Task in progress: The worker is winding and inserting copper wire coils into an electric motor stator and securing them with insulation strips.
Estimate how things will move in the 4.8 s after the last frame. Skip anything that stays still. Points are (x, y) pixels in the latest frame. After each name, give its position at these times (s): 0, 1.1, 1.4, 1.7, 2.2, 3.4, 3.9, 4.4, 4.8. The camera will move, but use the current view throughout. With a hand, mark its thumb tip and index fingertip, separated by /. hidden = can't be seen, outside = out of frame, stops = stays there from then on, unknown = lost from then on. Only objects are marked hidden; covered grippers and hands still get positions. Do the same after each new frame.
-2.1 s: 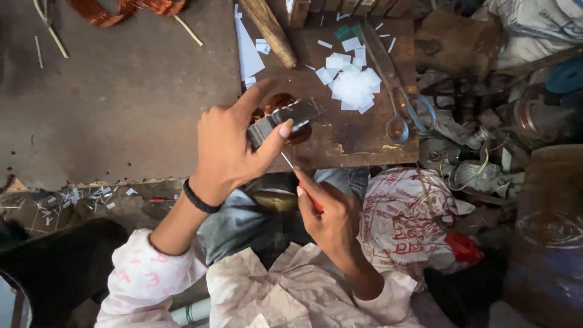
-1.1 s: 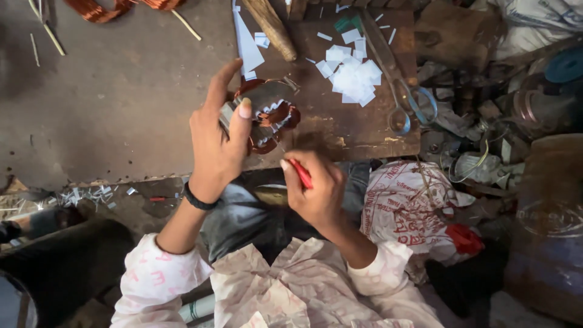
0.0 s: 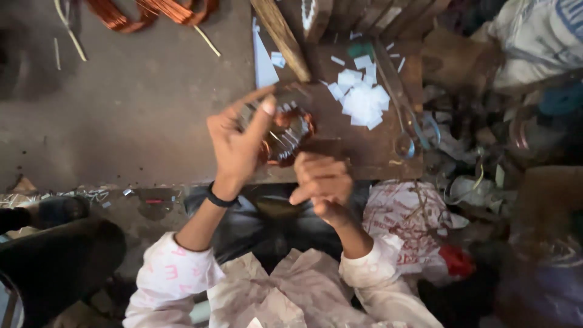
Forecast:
motor stator with copper windings: (281, 129) (289, 127) (291, 124) (290, 122) (294, 122) (299, 126) (275, 125) (280, 125) (274, 125)
red-handled screwdriver: (302, 157) (313, 185) (314, 187) (315, 186) (315, 189) (305, 177) (298, 175) (300, 174) (299, 169)
left hand: (270, 106)/(271, 89) (315, 115)/(308, 103) (316, 118)/(313, 103) (315, 114)/(311, 98) (318, 117)/(313, 100) (321, 122)/(315, 123) (293, 120)/(298, 76) (301, 124)/(287, 42) (288, 115)/(295, 91)
right hand: (323, 209)/(295, 200) (328, 269)/(310, 237) (322, 270)/(315, 239) (335, 258)/(325, 234) (324, 261)/(319, 234) (296, 225)/(313, 220) (277, 244)/(314, 227) (278, 251)/(284, 218) (287, 245)/(298, 217)

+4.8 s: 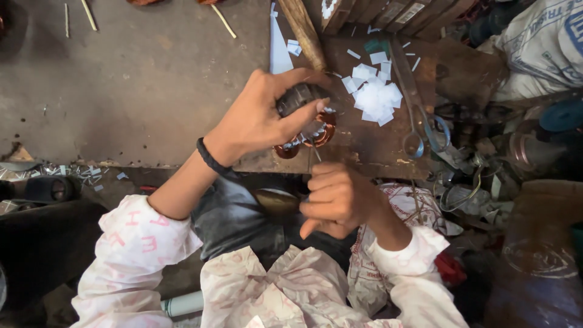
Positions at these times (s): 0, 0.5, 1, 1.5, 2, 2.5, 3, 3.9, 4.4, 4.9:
motor stator with copper windings: (305, 114) (303, 113) (310, 115) (313, 116) (299, 110) (291, 108) (280, 145) (314, 131) (323, 140) (323, 140)
red-handled screwdriver: (320, 160) (316, 154) (321, 168) (317, 157) (315, 138) (323, 158) (304, 77) (321, 83) stops
bundle of copper wire coils: (210, 2) (210, 2) (210, 2) (210, 2) (210, 2) (210, 2) (210, 2) (210, 2) (210, 2) (197, 23)
left hand: (322, 105)/(329, 83) (321, 109)/(332, 87) (326, 118)/(327, 51) (332, 120)/(334, 54) (316, 85)/(320, 77) (300, 89)/(303, 75) (271, 147)/(253, 118) (311, 138)/(283, 101) unknown
right hand: (301, 234)/(313, 208) (295, 229)/(303, 209) (297, 232)/(325, 218) (297, 213)/(319, 203) (297, 200)/(334, 188) (308, 225)/(345, 209) (314, 93)/(302, 92) (337, 101)/(341, 82) (362, 119)/(369, 104) (366, 118)/(372, 105)

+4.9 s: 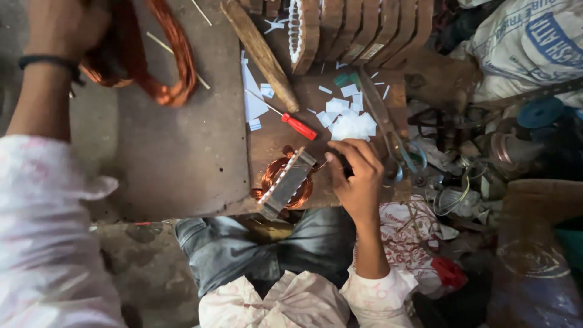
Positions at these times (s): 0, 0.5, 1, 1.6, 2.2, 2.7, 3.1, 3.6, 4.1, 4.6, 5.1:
single copper wire coil: (103, 69) (110, 64) (61, 84) outside (300, 290) (292, 266) (332, 275) (376, 242) (357, 212) (322, 193) (324, 190)
bundle of copper wire coils: (150, 83) (151, 96) (135, 118) stops
right hand: (329, 155)/(331, 143) (328, 157)/(330, 146) (328, 163)/(329, 152) (290, 313)/(297, 277) (322, 271)/(312, 263) (368, 260)/(348, 253) (325, 275)/(359, 243) (375, 252)/(398, 225) (337, 218)/(366, 194) (300, 216)/(330, 186) (313, 200)/(311, 189)

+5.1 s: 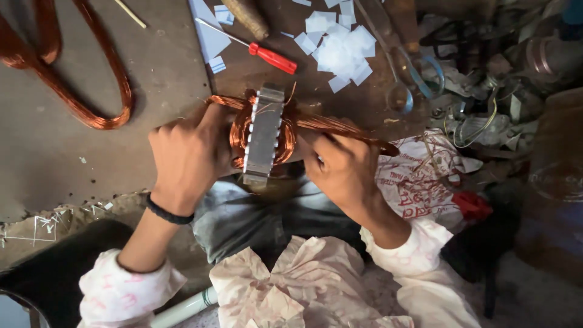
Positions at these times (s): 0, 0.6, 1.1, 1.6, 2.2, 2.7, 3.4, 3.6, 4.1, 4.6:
small white insulation strip: hidden hidden hidden (318, 178) (345, 104) (319, 115) (275, 134) stops
left hand: (217, 133)/(224, 119) (219, 148)/(228, 125) (220, 137)/(218, 136) (223, 153)/(216, 149) (262, 179)/(240, 125) (262, 182)/(236, 136) (262, 185)/(236, 121) (260, 185)/(232, 123) (263, 181)/(234, 120) (262, 190)/(236, 119)
right hand: (304, 139)/(299, 127) (297, 140)/(295, 126) (299, 140)/(292, 124) (313, 171)/(300, 157) (363, 129)/(341, 111) (381, 140)/(372, 131) (297, 143)/(288, 132) (290, 135)/(286, 124) (284, 135)/(281, 124) (283, 138)/(280, 125)

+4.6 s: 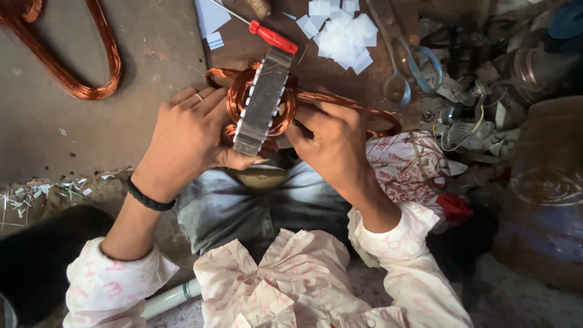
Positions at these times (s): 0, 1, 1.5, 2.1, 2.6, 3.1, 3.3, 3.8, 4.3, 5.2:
motor stator with copper windings: (262, 102) (259, 96) (246, 91) (249, 96) (263, 115) (260, 105) (263, 108) stops
single copper wire coil: (312, 97) (309, 94) (310, 93) (310, 102) (311, 115) (306, 123) (301, 125) (291, 127) (287, 135) (282, 144)
left hand: (259, 169)/(239, 94) (259, 162)/(236, 85) (258, 156)/(231, 79) (257, 157)/(225, 83) (262, 167)/(202, 96) (260, 82)/(232, 42) (201, 99)/(216, 61) (200, 101)/(206, 91) (197, 121)/(206, 112) (227, 141)/(243, 120)
right hand: (285, 117)/(283, 103) (290, 111)/(290, 101) (284, 111)/(283, 99) (295, 130)/(276, 107) (321, 136)/(337, 111) (311, 112)/(309, 102) (316, 115)/(323, 106) (295, 128)/(302, 124) (290, 144)/(287, 134) (287, 136)/(284, 131)

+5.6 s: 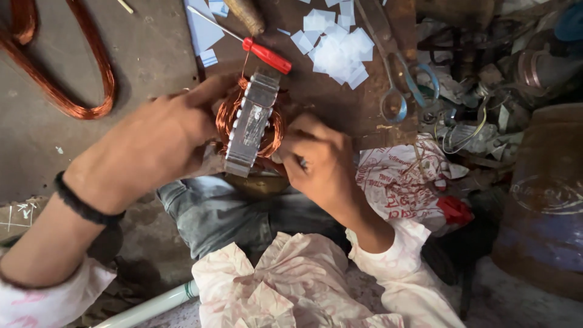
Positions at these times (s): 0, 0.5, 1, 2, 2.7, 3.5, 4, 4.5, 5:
motor stator with copper windings: (251, 123) (250, 117) (253, 102) (219, 118) (230, 124) (236, 125) (224, 118) (249, 106) (241, 99)
single copper wire coil: (273, 157) (296, 161) (296, 159) (261, 155) (264, 162) (272, 166) (261, 158) (268, 163) (283, 144)
small white insulation strip: hidden hidden (351, 141) (255, 126) (252, 128) (256, 132) hidden hidden hidden
left hand: (210, 155)/(222, 139) (220, 163)/(232, 115) (272, 116)/(240, 100) (232, 154)/(223, 113) (243, 162)/(221, 110) (244, 167)/(224, 110) (234, 140)/(208, 90) (259, 124)/(212, 75) (270, 113)/(240, 32)
right hand: (284, 146)/(283, 144) (336, 110)/(335, 84) (358, 146)/(355, 144) (266, 136)/(260, 119) (265, 136)/(262, 126) (266, 123)/(285, 105) (272, 148)/(255, 130) (276, 150)/(258, 138) (301, 167)/(301, 121)

